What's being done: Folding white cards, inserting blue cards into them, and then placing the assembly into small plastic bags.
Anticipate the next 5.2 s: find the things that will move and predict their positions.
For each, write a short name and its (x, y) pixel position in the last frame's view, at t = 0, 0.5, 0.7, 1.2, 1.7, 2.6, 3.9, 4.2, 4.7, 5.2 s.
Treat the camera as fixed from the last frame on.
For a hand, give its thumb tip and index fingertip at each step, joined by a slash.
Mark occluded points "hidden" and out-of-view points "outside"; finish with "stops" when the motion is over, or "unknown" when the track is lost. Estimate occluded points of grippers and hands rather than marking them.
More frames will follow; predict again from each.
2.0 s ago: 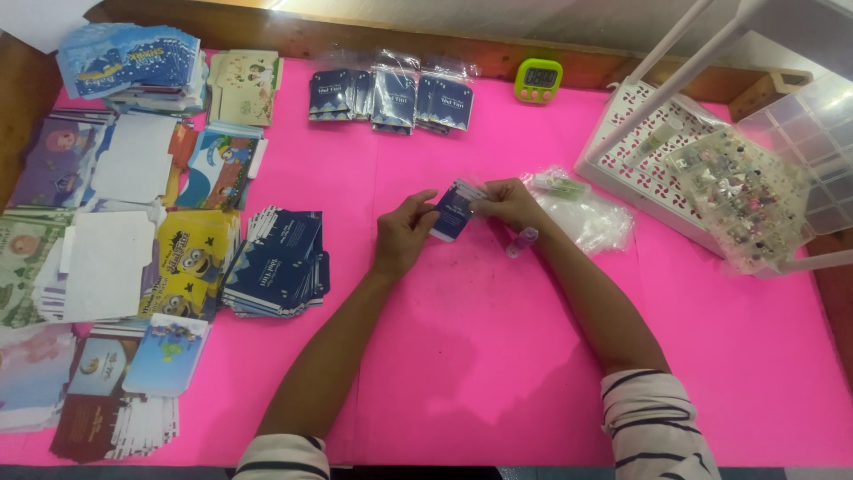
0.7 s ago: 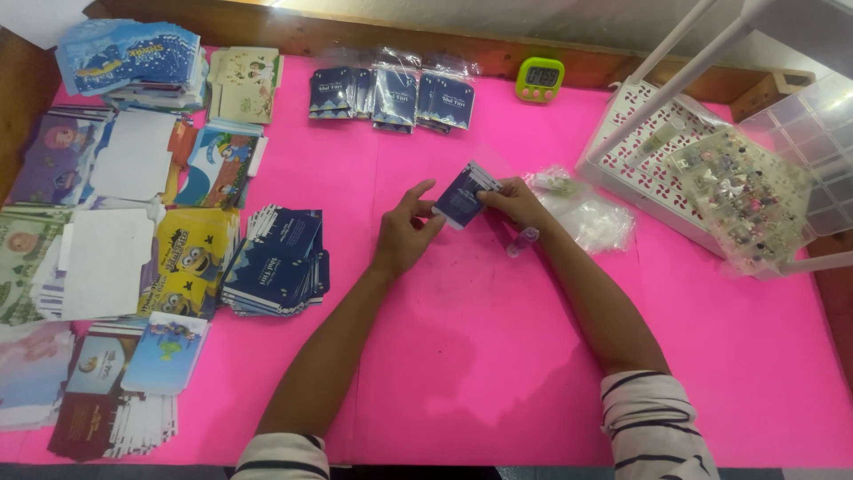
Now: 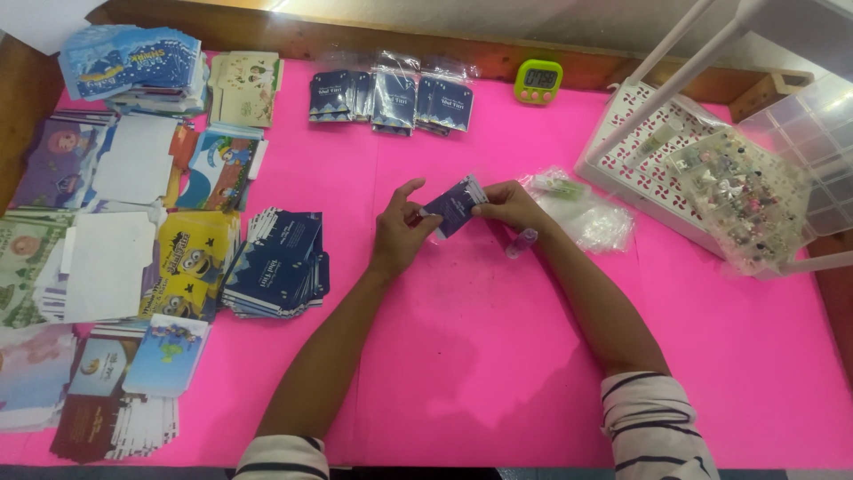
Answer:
blue envelope in clear plastic bag: (454, 208) (461, 201) (461, 201) (454, 207) (457, 198) (457, 206) (318, 103) (313, 85) (341, 90) (352, 85)
left hand: (435, 220)/(423, 181) (437, 223)/(427, 184) (434, 219)/(436, 196) (433, 214)/(435, 210) (396, 197)/(405, 176) (432, 211)/(431, 188) (305, 130)/(295, 113) (300, 104)/(293, 93) (323, 91)/(307, 86) (346, 119)/(306, 72)
right hand: (465, 212)/(461, 201) (468, 212)/(464, 197) (470, 206)/(466, 195) (480, 205)/(464, 185) (477, 198)/(474, 166) (475, 201)/(470, 183) (476, 190)/(471, 180) stops

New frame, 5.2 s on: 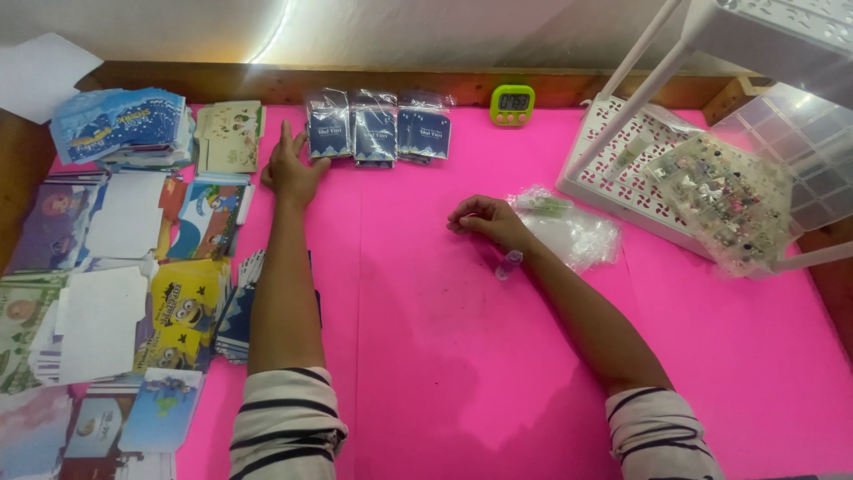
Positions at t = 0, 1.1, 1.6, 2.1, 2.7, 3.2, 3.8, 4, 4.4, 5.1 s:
blue and white envelope card: (243, 309) (243, 309) (243, 309) (243, 309) (243, 309) (243, 309) (274, 324) (272, 326) (264, 325) (300, 320)
left hand: (325, 163)/(283, 123) (308, 168)/(287, 130) (382, 186)/(395, 184) (417, 174)/(422, 178) (476, 172)/(470, 143) (336, 257)/(339, 233) (321, 272)/(321, 254) (314, 272)/(316, 257) (318, 275)/(308, 258) (342, 239)/(353, 228)
right hand: (460, 221)/(454, 211) (459, 222)/(454, 211) (460, 222)/(455, 211) (461, 225)/(454, 214) (468, 229)/(461, 218) (474, 222)/(468, 212) (503, 199)/(502, 194) (487, 209)/(492, 205) (505, 217)/(509, 209) (503, 219)/(497, 213)

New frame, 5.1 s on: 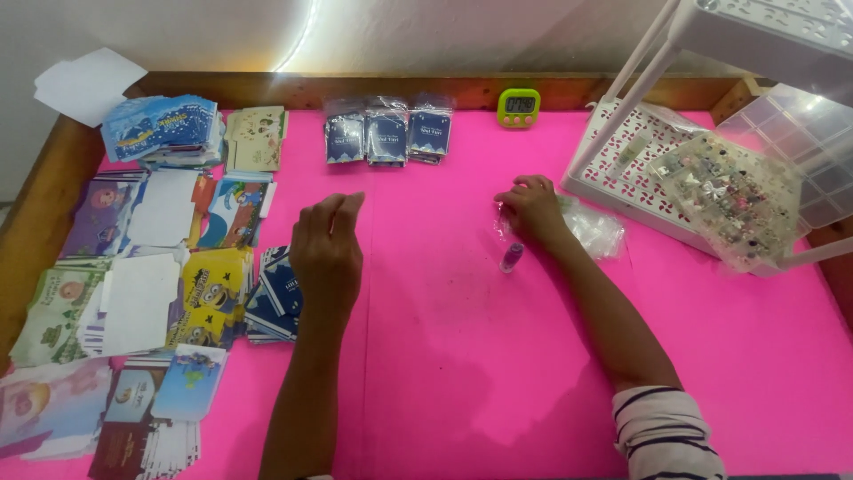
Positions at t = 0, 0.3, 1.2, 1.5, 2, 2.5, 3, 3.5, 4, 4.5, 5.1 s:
blue and white envelope card: (307, 260) (436, 226) (460, 225) (456, 219) (447, 214) (452, 218) stops
purple glue stick: (512, 257) (512, 257) (512, 257) (512, 257) (484, 235) (433, 221) (418, 215) (439, 231) (456, 241) (470, 240) (462, 244)
blue and white envelope card: (284, 283) (314, 272) stops
left hand: (348, 208)/(357, 197) (387, 221)/(372, 202) (512, 288)/(497, 254) (526, 283)/(503, 236) (487, 242)/(480, 207) (423, 226)/(437, 200) (422, 228)/(419, 198) (447, 241)/(421, 197) (466, 249)/(444, 196) (487, 251)/(472, 208) (470, 248)/(470, 204)
right hand: (503, 208)/(498, 201) (483, 212)/(482, 200) (485, 215)/(480, 211) (496, 216)/(480, 212) (487, 229)/(479, 221) (475, 263)/(475, 223) (488, 226)/(480, 222) stops

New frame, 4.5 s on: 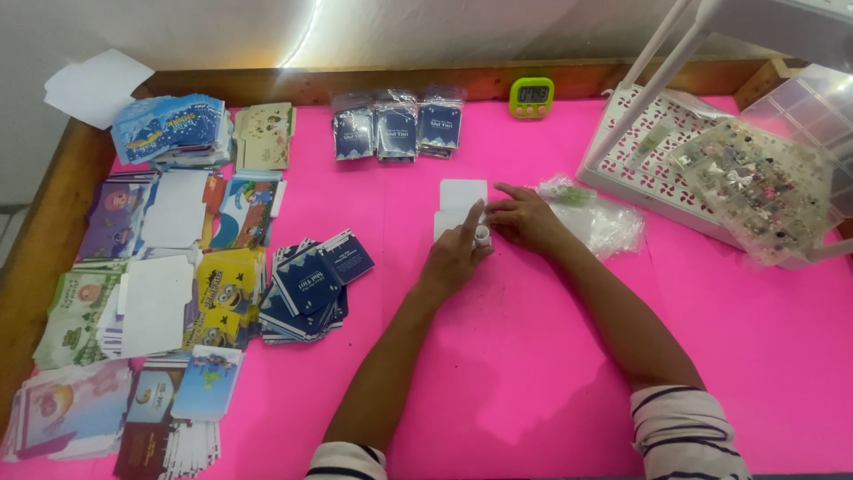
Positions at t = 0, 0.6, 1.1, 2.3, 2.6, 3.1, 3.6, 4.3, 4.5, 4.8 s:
purple glue stick: (477, 236) (469, 240) (445, 235) (497, 218) (497, 222) (460, 236) (401, 188) (406, 190) stops
left hand: (495, 247)/(479, 203) (478, 244)/(477, 199) (447, 242)/(454, 201) (506, 219)/(503, 208) (507, 233)/(502, 222) (456, 248)/(463, 221) (410, 195)/(384, 168) (414, 199)/(391, 165) (413, 204)/(390, 167) (413, 204)/(382, 167)
right hand: (492, 224)/(486, 222) (492, 224)/(488, 224) (494, 225)/(488, 224) (503, 211)/(488, 179) (500, 216)/(483, 194) (495, 230)/(484, 217) (486, 232)/(481, 222) (482, 248)/(482, 222) (471, 260)/(480, 221) (469, 249)/(480, 221)

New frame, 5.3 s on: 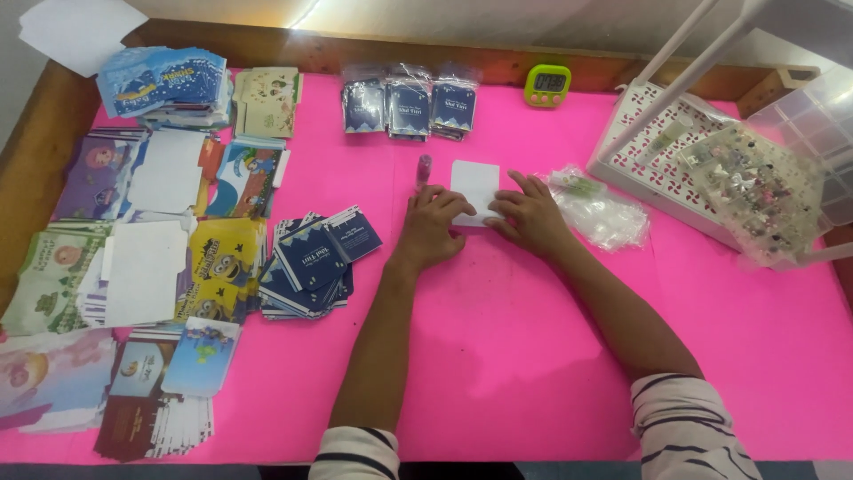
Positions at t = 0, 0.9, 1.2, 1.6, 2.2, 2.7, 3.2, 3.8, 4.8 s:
blue and white envelope card: (475, 196) (474, 200) (474, 199) (475, 196) (475, 195) (478, 195) (490, 211) stops
left hand: (458, 236)/(471, 215) (466, 235)/(469, 224) (470, 224)/(469, 225) (470, 220)/(471, 211) (468, 218)/(474, 220) (480, 227)/(483, 233) (488, 240)/(477, 237) stops
right hand: (484, 223)/(491, 207) (489, 240)/(492, 209) (485, 246)/(493, 208) (486, 227)/(492, 207) (503, 220)/(498, 208) (513, 203)/(503, 195) (515, 245)/(504, 236) (498, 242)/(498, 234) (491, 236)/(498, 234)

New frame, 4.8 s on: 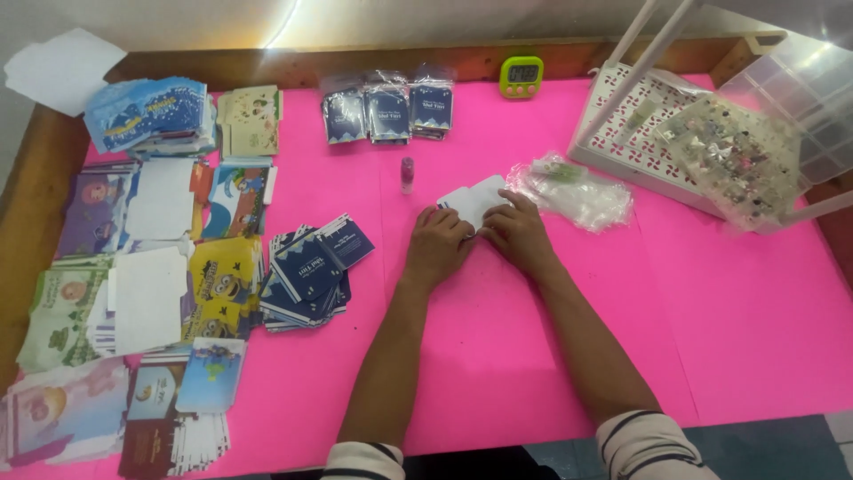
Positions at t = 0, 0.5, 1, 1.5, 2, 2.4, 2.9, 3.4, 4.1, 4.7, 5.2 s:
blue and white envelope card: (476, 204) (475, 203) (477, 204) (473, 218) (470, 216) (472, 219) (469, 218) (467, 213) (460, 216) (454, 223) (454, 231)
left hand: (474, 237)/(468, 229) (463, 236)/(460, 235) (463, 244)/(472, 238) (453, 251)/(448, 249) (451, 252)/(454, 243) (453, 254)/(460, 243) (460, 253)/(462, 251) (463, 255)/(466, 245) (467, 256)/(470, 244) (449, 261)/(462, 243) (448, 257)/(451, 250)
right hand: (480, 228)/(486, 225) (476, 224)/(489, 222) (479, 241)/(479, 234) (458, 269)/(455, 247) (469, 256)/(485, 229) (470, 258)/(484, 234) (471, 257)/(485, 233) (472, 256)/(480, 232) (518, 231)/(524, 207) (485, 252)/(470, 233) (478, 261)/(465, 247)

